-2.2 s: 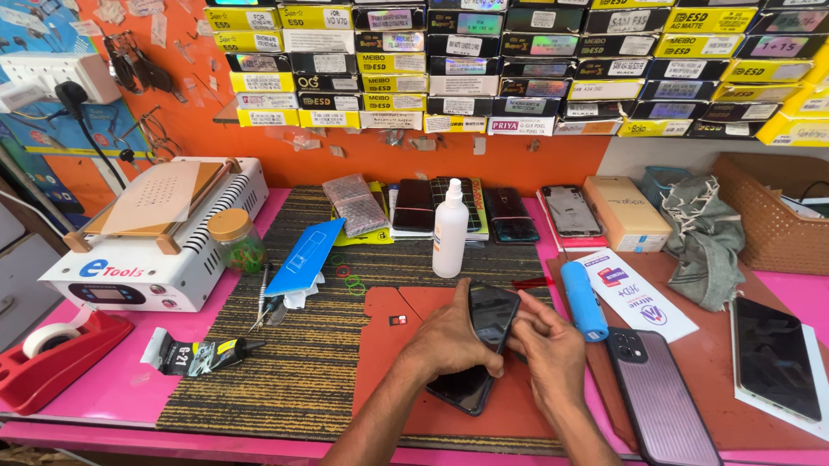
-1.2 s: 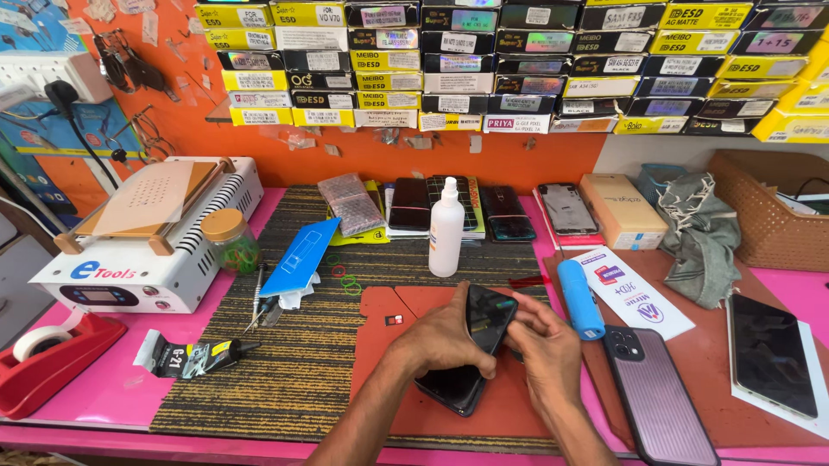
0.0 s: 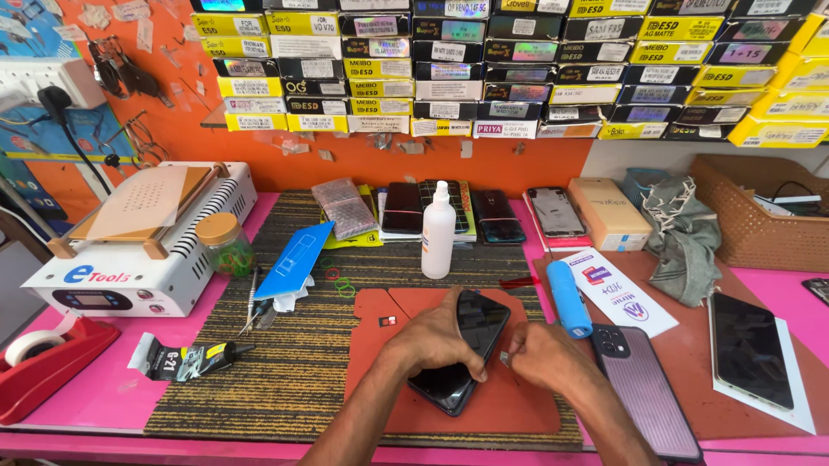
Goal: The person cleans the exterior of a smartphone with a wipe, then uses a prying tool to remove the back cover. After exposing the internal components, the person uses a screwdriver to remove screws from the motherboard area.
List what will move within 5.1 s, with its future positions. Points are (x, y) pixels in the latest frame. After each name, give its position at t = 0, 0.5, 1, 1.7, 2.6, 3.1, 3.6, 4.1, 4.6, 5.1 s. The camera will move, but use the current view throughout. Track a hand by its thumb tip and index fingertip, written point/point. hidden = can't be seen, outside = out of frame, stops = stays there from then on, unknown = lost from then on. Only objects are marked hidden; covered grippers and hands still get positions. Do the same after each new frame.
black smartphone body: (461, 349) (462, 350) (461, 347) (462, 345) (455, 342) (444, 334) (437, 331) (433, 327) (462, 342) (457, 344)
dark phone back cover: hidden hidden hidden hidden (478, 361) (466, 351) (462, 351) (445, 332) hidden hidden
small metal prying blade: (505, 359) (505, 363) (506, 324) (500, 335) hidden hidden hidden hidden hidden hidden
left hand: (475, 381)/(448, 287) (475, 380)/(448, 287) (477, 372)/(442, 287) (482, 369)/(447, 297) (475, 350)/(478, 312) (459, 331)/(464, 307) (446, 317)/(466, 318) (451, 308)/(463, 323) (451, 382)/(478, 307) (435, 372)/(483, 314)
right hand: (510, 360)/(518, 354) (517, 364)/(516, 355) (513, 320)/(508, 319) (506, 322)/(502, 321) (493, 327)/(485, 322) (495, 328)/(487, 325) (494, 327)/(487, 324) (496, 310)/(480, 312) (515, 317)/(499, 308) (521, 334)/(507, 318)

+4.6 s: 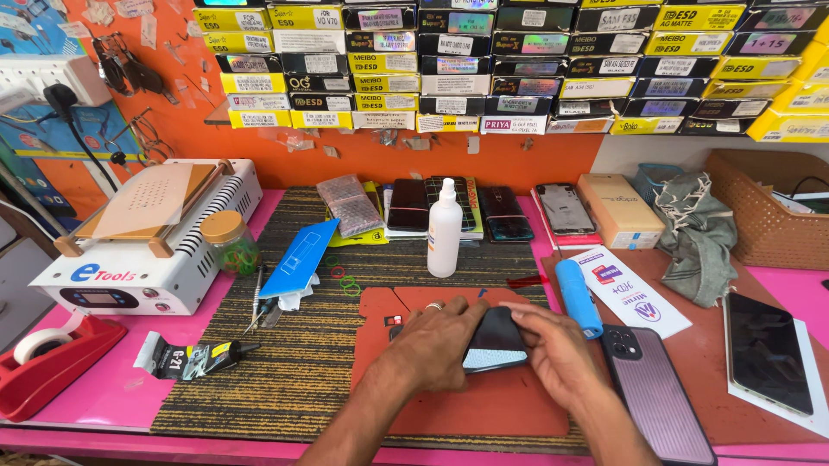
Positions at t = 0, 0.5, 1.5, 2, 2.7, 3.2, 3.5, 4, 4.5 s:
black smartphone body: (466, 340) (462, 342) (461, 347) (460, 349) (467, 342) (463, 339) (465, 338) (452, 340) (444, 333)
small metal prying blade: hidden hidden hidden (534, 336) (512, 302) (514, 303) (518, 307) (524, 313) (529, 319)
left hand: (455, 380)/(483, 305) (439, 370)/(489, 312) (439, 375)/(489, 315) (473, 396)/(465, 319) (482, 385)/(468, 308) (470, 382)/(467, 307) (471, 380)/(467, 312) (461, 380)/(467, 295) (449, 374)/(468, 305)
right hand: (521, 315)/(505, 306) (527, 333)/(513, 316) (519, 350)/(505, 318) (548, 321)/(540, 306) (523, 305)/(519, 289) (523, 305)/(518, 290) (523, 307)/(519, 293) (512, 322)/(513, 302) (533, 323)/(529, 314)

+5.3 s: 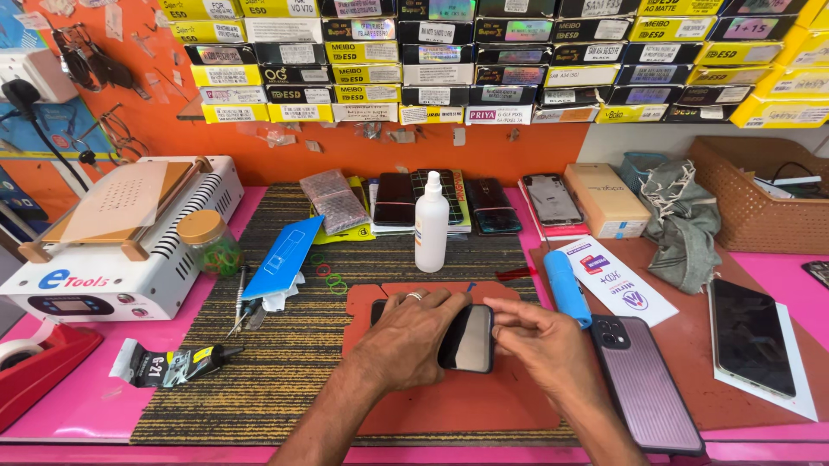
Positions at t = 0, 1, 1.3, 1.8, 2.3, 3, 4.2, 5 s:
black smartphone body: (434, 334) (442, 343) (444, 341) (452, 340) (456, 334) (454, 339) (459, 321) (460, 326)
left hand: (432, 375)/(463, 306) (432, 374)/(478, 339) (437, 370)/(484, 340) (433, 363)/(479, 335) (452, 305)/(425, 256) (462, 286)/(433, 269) (482, 331)/(430, 287) (483, 348)/(453, 300)
right hand: (498, 333)/(489, 303) (514, 342)/(511, 340) (516, 346)/(513, 342) (511, 361)/(509, 346) (500, 356)/(505, 348) (484, 358)/(488, 355) (482, 369)/(474, 329) (472, 375)/(475, 333)

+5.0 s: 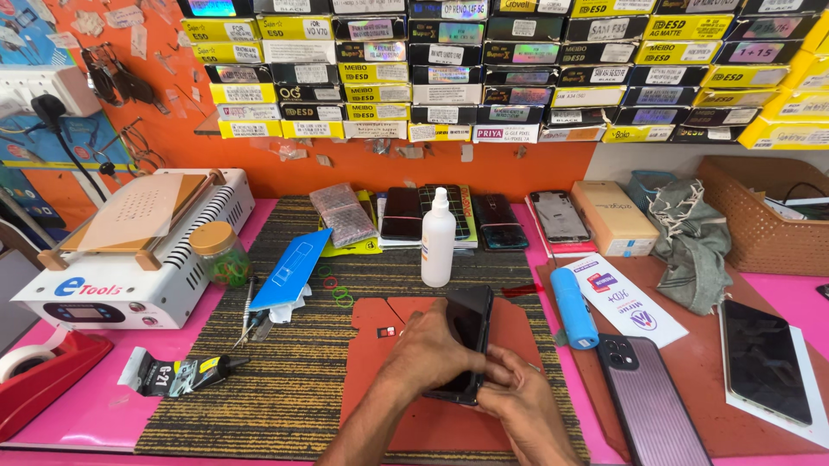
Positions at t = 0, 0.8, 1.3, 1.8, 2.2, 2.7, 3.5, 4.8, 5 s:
black smartphone body: (462, 342) (422, 334) (427, 374) (437, 379) (427, 392) stops
dark phone back cover: (483, 344) (471, 342) (510, 324) (491, 327) (472, 366) (475, 367) (477, 368) (478, 371) (470, 368)
left hand: (486, 364)/(456, 315) (409, 336)/(414, 313) (414, 376)/(426, 345) (416, 378)/(439, 343) (411, 303)/(421, 313) (409, 339)/(416, 339) (416, 358)/(412, 343) (426, 367)/(419, 366) (428, 364)/(426, 364)
right hand: (475, 391)/(477, 349) (492, 386)/(496, 351) (533, 371)/(527, 333) (528, 386)/(516, 335) (523, 394)/(494, 360) (537, 354)/(520, 344) (528, 363)/(523, 339) (524, 361)/(524, 332) (496, 362)/(492, 336)

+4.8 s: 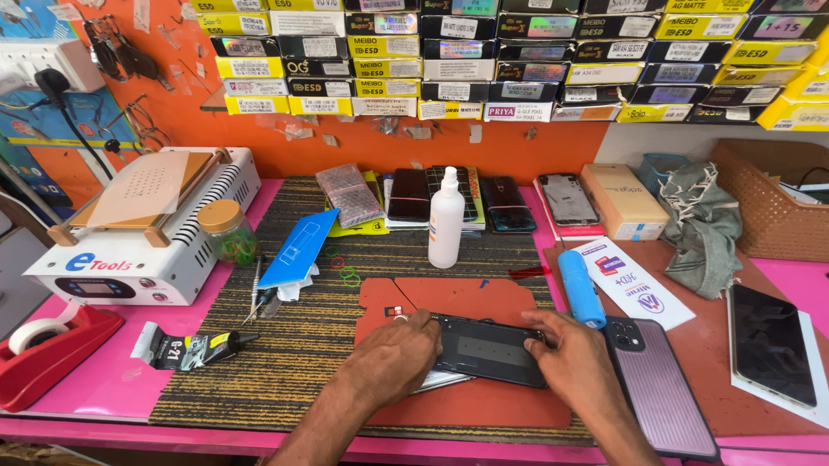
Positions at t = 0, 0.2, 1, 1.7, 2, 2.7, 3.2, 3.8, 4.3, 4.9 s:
dark phone back cover: (483, 349) (476, 346) (471, 344) (476, 349) (476, 349) (475, 350) (418, 297) (363, 273) (371, 268) (371, 268)
left hand: (431, 344)/(424, 344) (433, 342)/(432, 342) (450, 395)/(448, 303) (451, 394)/(436, 302) (451, 395)/(437, 301) (450, 394)/(431, 299) (399, 339)/(372, 258) (359, 314)/(324, 261) (385, 309)/(379, 297) (386, 314)/(373, 307)
right hand: (529, 341)/(530, 312) (502, 341)/(498, 315) (478, 357)/(477, 356) (481, 381)/(471, 372) (476, 387)/(471, 375) (482, 387)/(470, 360) (515, 354)/(499, 333) (515, 360)/(498, 335) (513, 365)/(494, 341) (511, 369)/(494, 345)

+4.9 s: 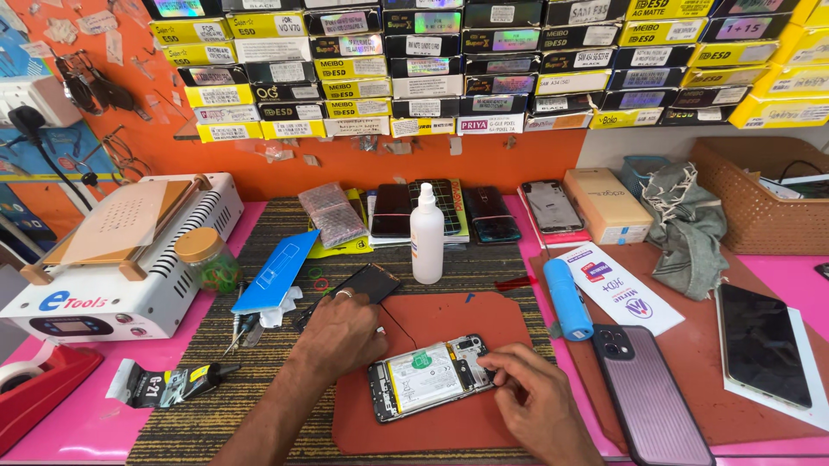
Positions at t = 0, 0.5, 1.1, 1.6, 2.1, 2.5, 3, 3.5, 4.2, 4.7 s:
black smartphone body: (431, 377) (431, 377) (431, 377) (431, 377) (396, 390) (409, 372) (424, 360) (424, 360) (424, 360) (430, 349)
small SIM card tray: (381, 330) (384, 331) (382, 329) (351, 327) (299, 322) stops
slim silver screwdriver: (237, 313) (237, 313) (237, 313) (237, 313) (237, 313) (237, 313) (237, 313) (314, 312) (461, 309) (469, 326)
left hand: (374, 337)/(361, 331) (372, 338)/(359, 333) (371, 336)/(358, 330) (415, 359)/(398, 307) (390, 427)/(369, 337) (414, 398)/(390, 316) (309, 304)/(303, 293) (242, 312)/(226, 312) (451, 323)/(450, 312) (452, 382)/(434, 325)
right hand: (503, 388)/(484, 365) (505, 388)/(484, 364) (504, 390)/(483, 365) (507, 381)/(487, 362) (470, 269)/(458, 261) (465, 288)/(457, 285) (468, 285)/(459, 286) (490, 281)/(475, 283) (451, 313)/(449, 297) (479, 322)/(488, 316)

